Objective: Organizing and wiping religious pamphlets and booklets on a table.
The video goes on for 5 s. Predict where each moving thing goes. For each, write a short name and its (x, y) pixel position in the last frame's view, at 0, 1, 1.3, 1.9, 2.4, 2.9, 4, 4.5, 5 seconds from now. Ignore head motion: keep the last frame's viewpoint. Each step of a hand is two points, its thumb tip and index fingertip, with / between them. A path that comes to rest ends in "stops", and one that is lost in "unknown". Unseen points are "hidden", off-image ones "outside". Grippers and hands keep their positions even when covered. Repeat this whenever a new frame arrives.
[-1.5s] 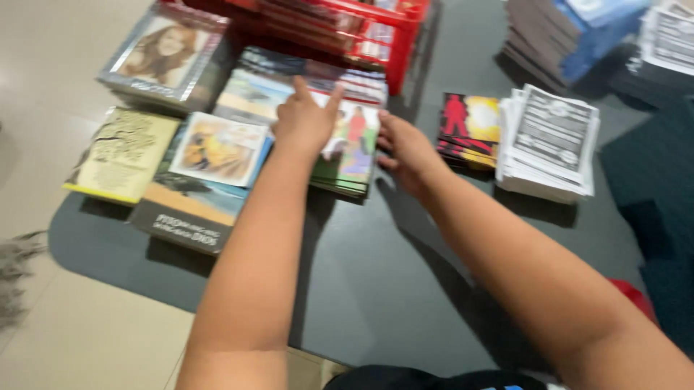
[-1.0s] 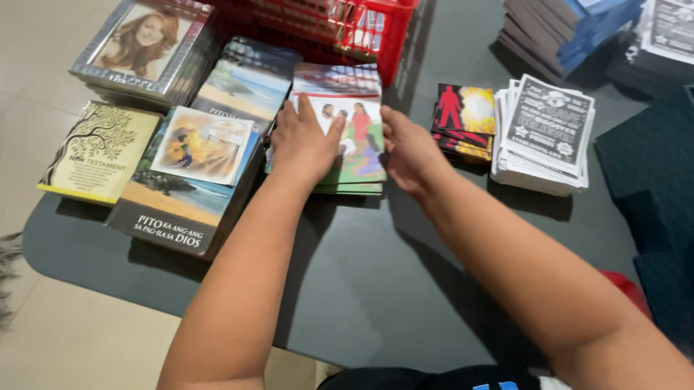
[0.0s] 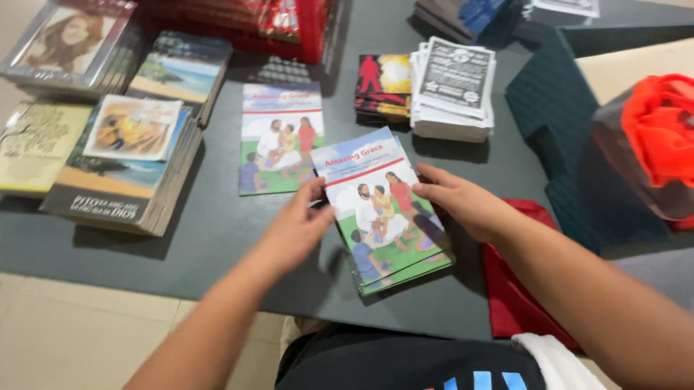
stack of Amazing Grace booklets: (382, 211) (425, 225) (433, 229) (402, 226) (366, 239) (353, 204) stops
Amazing Grace booklet: (280, 139) (317, 150) (336, 172) (337, 171) (354, 163) (234, 110) (354, 201) stops
left hand: (334, 213)/(326, 183) (306, 200)/(301, 180) (323, 198)/(301, 182) (302, 156)/(261, 135) (324, 157)/(300, 138) (189, 108)/(183, 88) (346, 52)/(331, 51) (360, 79)/(349, 77) (365, 76)/(354, 62)
right hand: (417, 186)/(415, 169) (380, 270)/(388, 251) (418, 212)/(408, 193) (421, 208)/(446, 160) (402, 206)/(422, 151) (409, 294)/(398, 201) (378, 112)/(384, 80) (387, 128)/(392, 93) (394, 133)/(397, 93)

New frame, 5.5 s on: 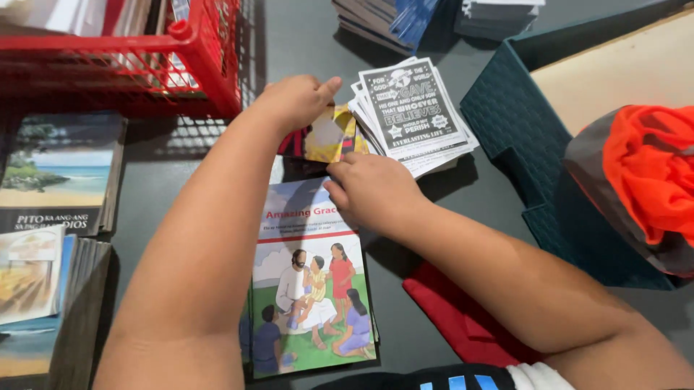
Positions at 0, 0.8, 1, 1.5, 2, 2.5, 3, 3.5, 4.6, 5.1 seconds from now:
stack of Amazing Grace booklets: (308, 280) (308, 280) (304, 282) (301, 267) (298, 270) (298, 270) (298, 270) (294, 268) (231, 333) (231, 333)
Amazing Grace booklet: (311, 276) (311, 276) (313, 273) (308, 252) (306, 254) (276, 231) (478, 324) (424, 276) (415, 305) (431, 295)
Amazing Grace booklet: hidden hidden hidden hidden hidden hidden (303, 281) (304, 284) (222, 291) (222, 291)
stack of small red-and-yellow cards: (323, 135) (337, 192) stops
red cloth: (461, 316) (461, 316) (477, 322) (432, 227) (400, 203) (445, 184) (446, 248) (397, 271) (397, 200) (528, 190)
left hand: (340, 80)/(325, 105) (291, 194)/(266, 160) (295, 248)/(265, 191) (280, 207)/(240, 173) (259, 255)/(232, 255) (212, 225)/(216, 211) (426, 343)/(430, 298) (364, 277)/(363, 267) (355, 258)/(341, 219) (427, 367)/(411, 356)
right hand: (328, 186)/(336, 178) (408, 278)/(391, 224) (484, 365)/(447, 271) (435, 216)/(417, 186) (404, 190)/(393, 166) (478, 174)/(465, 120) (492, 270)/(468, 253) (409, 322)/(404, 264) (420, 217)/(407, 201) (540, 178)/(554, 145)

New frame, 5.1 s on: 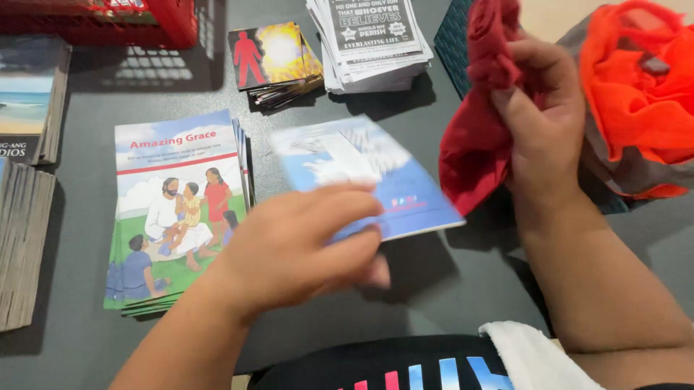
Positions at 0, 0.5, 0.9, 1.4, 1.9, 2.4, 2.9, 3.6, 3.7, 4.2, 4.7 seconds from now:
Amazing Grace booklet: (367, 179) (353, 178) (372, 196) stops
Amazing Grace booklet: (175, 206) (175, 206) (175, 206) (227, 197) (388, 202) (343, 182) (366, 199) (311, 133) (326, 149) (341, 165) (352, 189)
red cloth: (480, 108) (346, 162) (408, 121) (338, 187) (379, 161) (397, 122) (351, 178) (448, 145) stops
left hand: (369, 260)/(352, 249) (312, 217)/(307, 209) (332, 235)/(336, 209) (272, 194)/(268, 157) (341, 179)/(319, 113) (312, 162)/(303, 100) (329, 214)/(347, 214) (270, 139)/(260, 110) (286, 146)/(279, 112) (301, 158)/(281, 129) (311, 185)/(273, 140)
right hand: (490, 92)/(502, 54) (364, 195)/(338, 172) (420, 137)/(408, 109) (363, 202)/(342, 181) (418, 207)/(387, 168) (418, 144)/(398, 110) (384, 191)/(342, 167) (392, 197)/(403, 102) (386, 189)/(399, 103) (387, 190)/(371, 134) (394, 194)/(372, 166)

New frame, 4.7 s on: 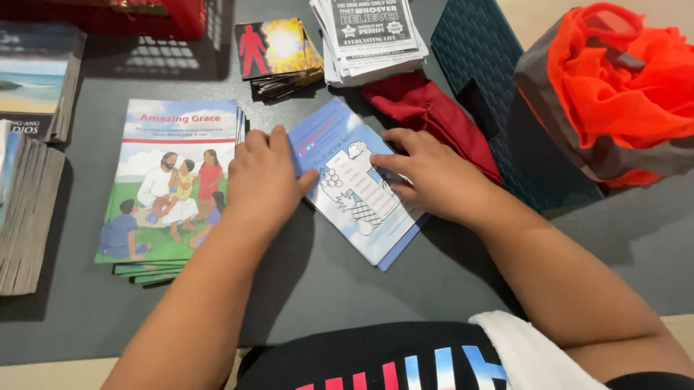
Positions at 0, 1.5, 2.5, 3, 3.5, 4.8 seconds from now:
Amazing Grace booklet: (397, 249) (397, 249) (358, 133) (361, 118) (335, 156) hidden
Amazing Grace booklet: (352, 180) (384, 183) (326, 133) (355, 126) (333, 158) (341, 256)
Amazing Grace booklet: (168, 180) (168, 180) (168, 180) (168, 180) (168, 180) (166, 139)
red cloth: (432, 119) (432, 119) (432, 119) (432, 119) (432, 119) (408, 135)
left hand: (312, 177)/(276, 131) (308, 156)/(311, 138) (273, 118)/(277, 101) (302, 135)/(270, 88) (300, 138)/(272, 98) (114, 116)/(95, 107)
right hand: (393, 188)/(373, 159) (379, 224)/(351, 189) (405, 140)/(403, 112) (399, 144)/(410, 119) (383, 158)/(396, 92) (410, 135)/(408, 84)

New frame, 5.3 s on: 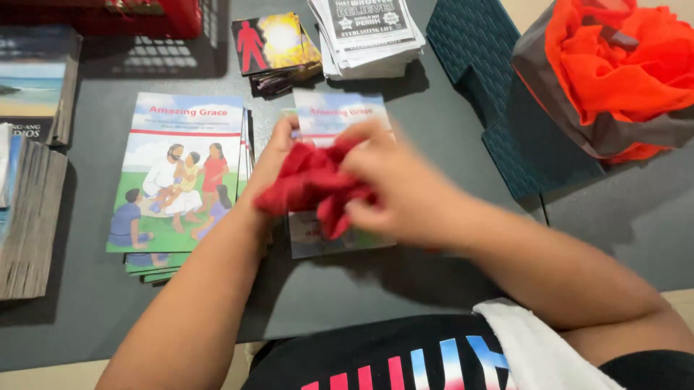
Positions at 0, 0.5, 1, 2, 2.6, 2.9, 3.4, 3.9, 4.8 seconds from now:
Amazing Grace booklet: (343, 157) (323, 147) (313, 140) (345, 168) stops
Amazing Grace booklet: (177, 171) (177, 171) (177, 171) (178, 167) (209, 109) (328, 179) (342, 180) (355, 163) (312, 138)
red cloth: (320, 184) (398, 86) (415, 131) (357, 135) (383, 93) (311, 195) (373, 100) (375, 98) (370, 100)
left hand: (318, 142)/(312, 120) (273, 124)/(270, 102) (265, 110)/(244, 84) (192, 134)/(148, 98) (140, 109)/(118, 67) (295, 147)/(295, 113) (308, 171)/(321, 132) (333, 237)/(344, 210) (241, 123)/(242, 112)
right hand: (352, 203)/(346, 174) (407, 101)/(393, 66) (408, 104)/(386, 62) (392, 162)/(340, 125) (410, 130)/(391, 99) (365, 214)/(343, 205) (387, 127)/(369, 100) (390, 117)/(376, 93) (388, 137)/(371, 105)

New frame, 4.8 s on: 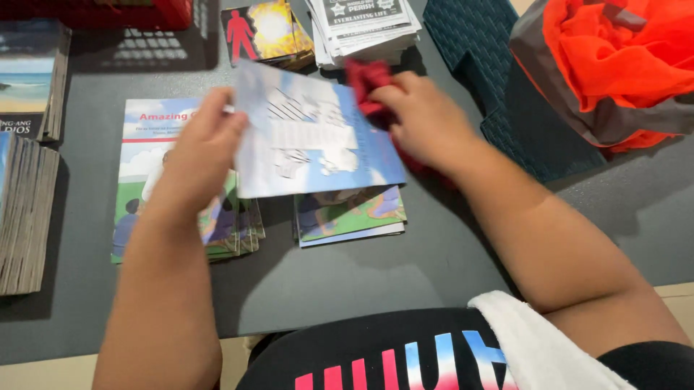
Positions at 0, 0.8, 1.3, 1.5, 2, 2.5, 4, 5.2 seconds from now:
Amazing Grace booklet: (314, 132) (346, 162) (355, 159) stops
Amazing Grace booklet: (169, 179) (169, 179) (169, 179) (169, 179) (196, 172) (205, 137) (264, 154) (364, 168)
red cloth: (374, 92) (437, 92) (437, 92) (428, 82) (382, 75) (313, 164) (362, 134) (422, 137)
left hand: (243, 118)/(245, 106) (299, 160)/(279, 162) (306, 155)/(295, 152) (304, 153)/(294, 138) (208, 152)/(144, 105) (151, 96)/(142, 121) (204, 80)/(238, 73) (333, 182)/(300, 94)
right hand: (393, 131)/(375, 98) (401, 147)/(407, 138) (397, 137)/(384, 116) (414, 131)/(414, 93) (417, 115)/(378, 63) (336, 187)/(337, 168) (379, 145)/(357, 115) (399, 115)/(406, 81)

